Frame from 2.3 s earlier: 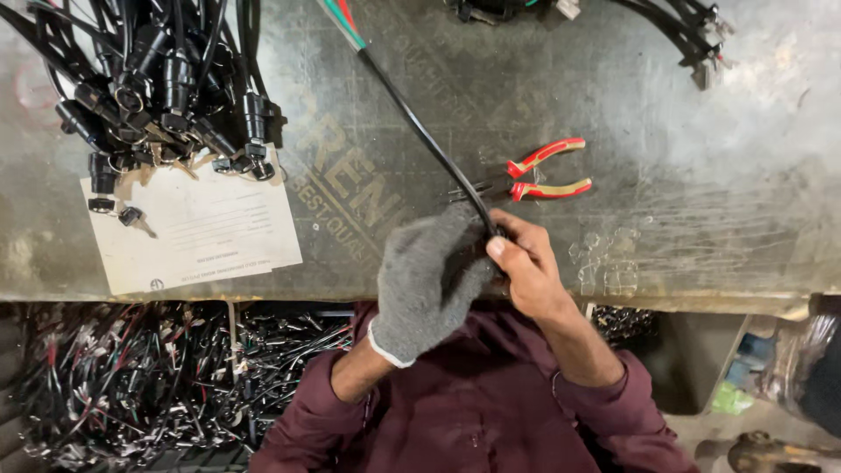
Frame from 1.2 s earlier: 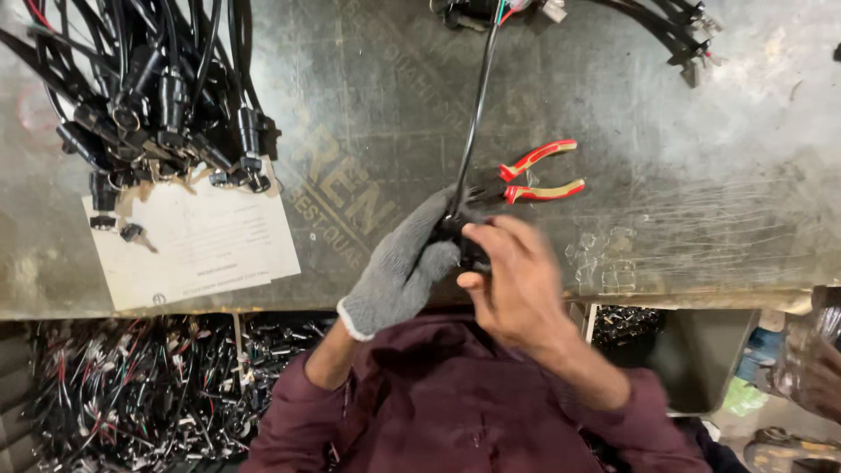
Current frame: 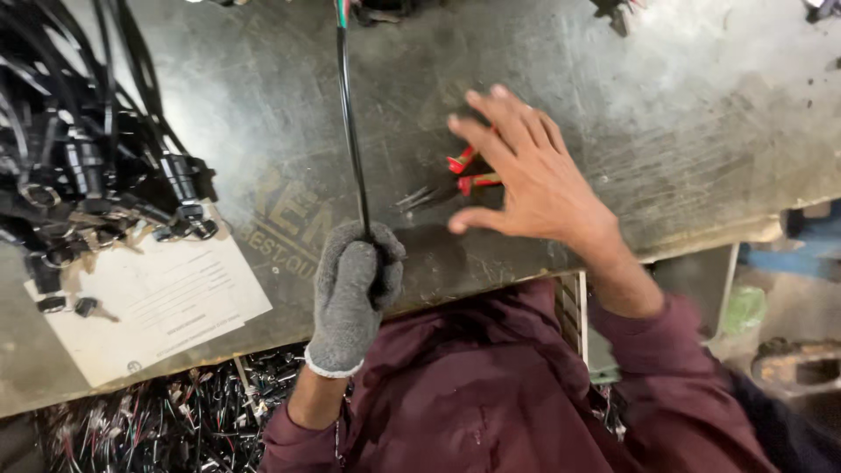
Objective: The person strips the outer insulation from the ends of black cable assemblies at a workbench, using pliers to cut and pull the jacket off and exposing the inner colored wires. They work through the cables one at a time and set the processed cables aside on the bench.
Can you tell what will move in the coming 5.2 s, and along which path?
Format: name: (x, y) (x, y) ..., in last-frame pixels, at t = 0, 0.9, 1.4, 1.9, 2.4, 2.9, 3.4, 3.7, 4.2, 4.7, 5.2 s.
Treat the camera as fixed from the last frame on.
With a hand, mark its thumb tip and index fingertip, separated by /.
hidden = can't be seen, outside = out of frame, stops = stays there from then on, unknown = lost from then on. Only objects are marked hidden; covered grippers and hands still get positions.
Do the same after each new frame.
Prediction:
red and yellow pliers: (463, 176) (453, 244) (445, 243) (464, 252) (452, 254) (437, 225) (455, 158) stops
black key switch with cable: (357, 171) (467, 197) (423, 184) (459, 181) (493, 245) (404, 191) hidden hidden hidden hidden hidden
black key switch with cable: hidden hidden hidden hidden hidden hidden hidden (431, 29) (368, 147) (313, 153) (228, 290)
black key switch with cable: hidden hidden hidden hidden hidden hidden hidden (376, 89) (383, 115) (362, 140) (249, 112)
left hand: (367, 247)/(381, 233) (414, 316)/(396, 270) (425, 290)/(381, 230) (406, 290)/(387, 237) (438, 327)/(433, 252) (387, 269)/(347, 224) (334, 208)/(270, 150) (393, 203)/(325, 149) (338, 215)/(342, 190) (277, 175)/(298, 144) (218, 283)/(229, 266)
right hand: (444, 219)/(458, 127) (418, 237)/(453, 225) (432, 250)/(439, 219) (462, 263)/(469, 239) (406, 268)/(439, 244) (426, 229)/(441, 197) unknown

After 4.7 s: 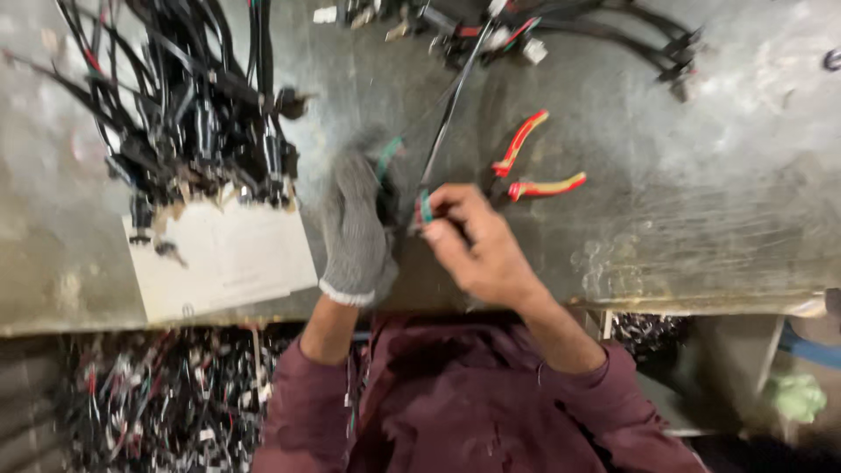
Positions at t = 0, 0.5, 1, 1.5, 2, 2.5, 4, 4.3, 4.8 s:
black key switch with cable: (392, 151) (310, 243) (495, 245) (449, 307) (405, 275) (574, 357) (397, 197) (404, 191) (390, 293)
black key switch with cable: (436, 147) (353, 106) stops
left hand: (359, 163)/(379, 142) (304, 235)/(316, 223) (455, 285)/(455, 265) (420, 298)/(413, 275) (377, 284)/(385, 279) (537, 386)/(550, 368) (458, 263)/(443, 221) (469, 270)/(452, 225) (461, 320)/(468, 291)
right hand: (437, 229)/(435, 204) (423, 123)/(420, 109) (441, 284)/(436, 264) (429, 327)/(435, 322) (424, 295)/(441, 288) (737, 270)/(657, 341) (490, 257)/(483, 224) (480, 258)/(468, 260) (482, 310)/(448, 292)

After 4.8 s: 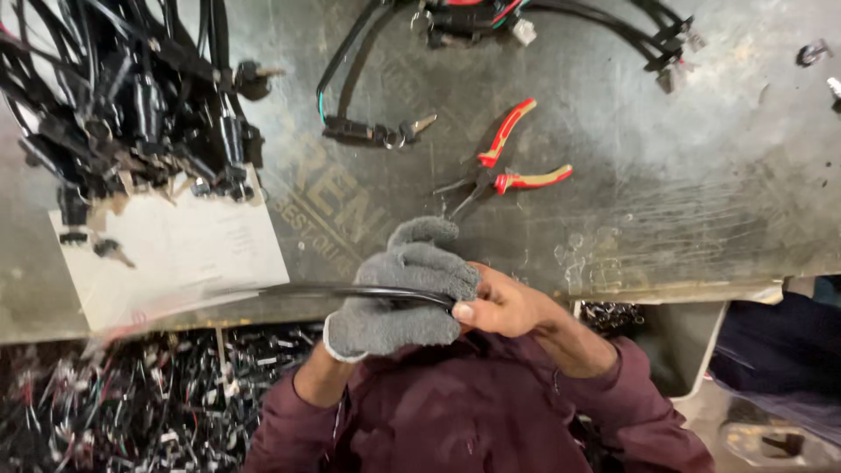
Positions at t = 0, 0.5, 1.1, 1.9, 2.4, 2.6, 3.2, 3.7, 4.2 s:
red and yellow pliers: (498, 171) (498, 171) (515, 234) (472, 242) (484, 261) (480, 264) (486, 260) (487, 199) (580, 160)
black key switch with cable: (368, 292) (374, 153) (469, 176) (472, 177) (492, 194) (504, 185) (514, 228) (209, 88) hidden
black key switch with cable: (321, 92) (321, 92) (321, 92) (321, 92) (321, 92) (321, 92) (321, 92) (321, 92) (419, 96)
left hand: (445, 320)/(452, 291) (415, 240)/(418, 200) (420, 275)/(433, 240) (442, 285)/(420, 220) (436, 281)/(420, 228) (421, 281)/(422, 229) (439, 312)/(442, 242) (336, 107)/(297, 105) (419, 147)/(410, 121)
right hand: (464, 306)/(428, 287) (439, 275)/(447, 234) (476, 233)/(484, 213) (463, 252)/(472, 220) (477, 266)/(490, 248) (471, 271)/(484, 252) (443, 260)/(465, 239) (455, 214)/(500, 163) (448, 189)/(440, 139)

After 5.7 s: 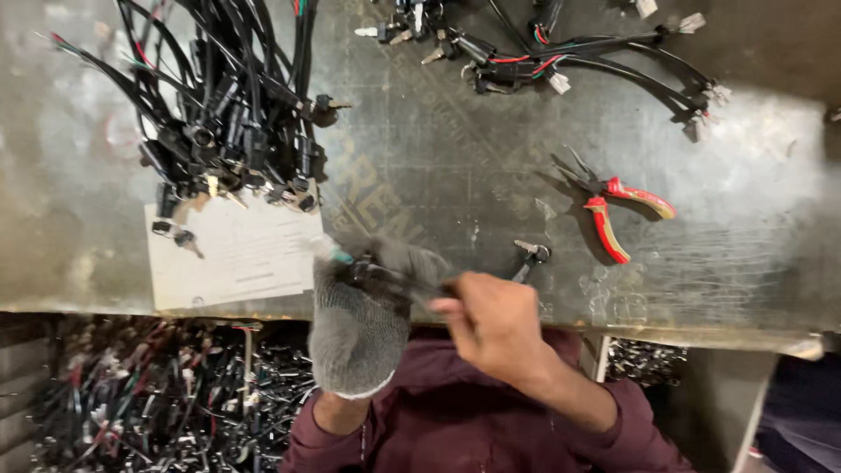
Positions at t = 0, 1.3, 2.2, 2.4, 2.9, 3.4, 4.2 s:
red and yellow pliers: (603, 196) (603, 196) (603, 196) (603, 196) (603, 196) (603, 196) (614, 232)
black key switch with cable: (427, 292) (493, 209) (410, 228) (424, 206) (432, 218) (454, 228) (530, 191)
left hand: (368, 287)/(378, 278) (463, 273)/(486, 268) (477, 282)/(461, 232) (474, 275)/(450, 215) (486, 290)/(500, 252) (492, 305)/(496, 288) (474, 271)/(486, 251)
right hand: (437, 307)/(459, 303) (521, 239)/(534, 175) (489, 286)/(491, 255) (492, 279)/(486, 252) (492, 278)/(475, 260) (495, 306)/(467, 277) (586, 235)/(607, 218)

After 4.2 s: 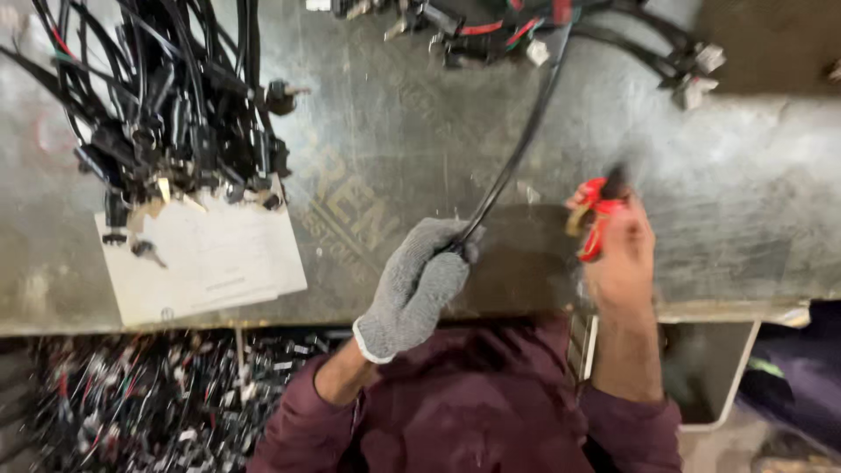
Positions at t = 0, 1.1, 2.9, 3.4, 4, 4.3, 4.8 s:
red and yellow pliers: (599, 210) (490, 274) (519, 207) stops
black key switch with cable: (502, 181) (509, 218) hidden hidden hidden hidden hidden
black key switch with cable: (486, 28) hidden (515, 19) (526, 208) (611, 303) (437, 411) (354, 273)
left hand: (452, 263)/(464, 240) (464, 299)/(440, 245) (410, 224)/(393, 164) (470, 294)/(481, 279) (447, 288)/(456, 244) (483, 301)/(504, 272) (390, 293)/(402, 284)
right hand: (570, 214)/(592, 193) (479, 279)/(493, 261) (542, 21)/(538, 7) (571, 211)/(573, 184) (592, 325)/(523, 322) (442, 406)/(424, 392) (455, 311)/(470, 266)

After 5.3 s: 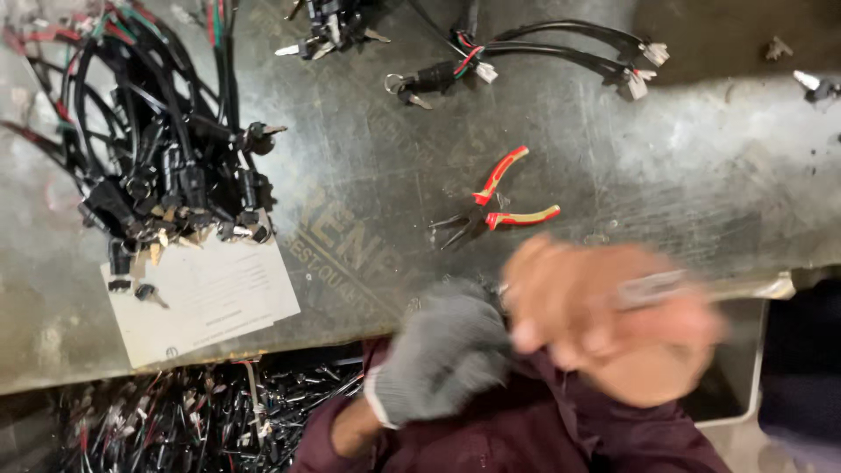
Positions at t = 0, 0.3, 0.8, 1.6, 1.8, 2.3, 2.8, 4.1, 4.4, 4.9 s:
red and yellow pliers: (489, 209) (489, 209) (489, 209) (489, 209) (489, 209) (489, 209) (489, 209) (539, 214) (471, 260) (479, 270)
black key switch with cable: (510, 328) (380, 192) (356, 291) (397, 211) (440, 185) (395, 236) (369, 205) (445, 202) (517, 249) (475, 233)
left hand: (493, 370)/(494, 356) (384, 257)/(413, 242) (430, 292)/(422, 261) (434, 292)/(409, 241) (468, 292)/(430, 232) (459, 324)/(462, 289) (390, 244)/(408, 225) (411, 271)/(425, 252) (445, 321)/(428, 281) (442, 321)/(426, 252)
right hand: (728, 308)/(615, 335) (422, 272)/(417, 217) (467, 276)/(448, 251) (463, 274)/(456, 242) (469, 268)/(454, 255) (463, 317)/(430, 290) (448, 284)/(441, 269) (534, 229)/(527, 209) (473, 278)/(466, 257) (463, 276)/(471, 251)

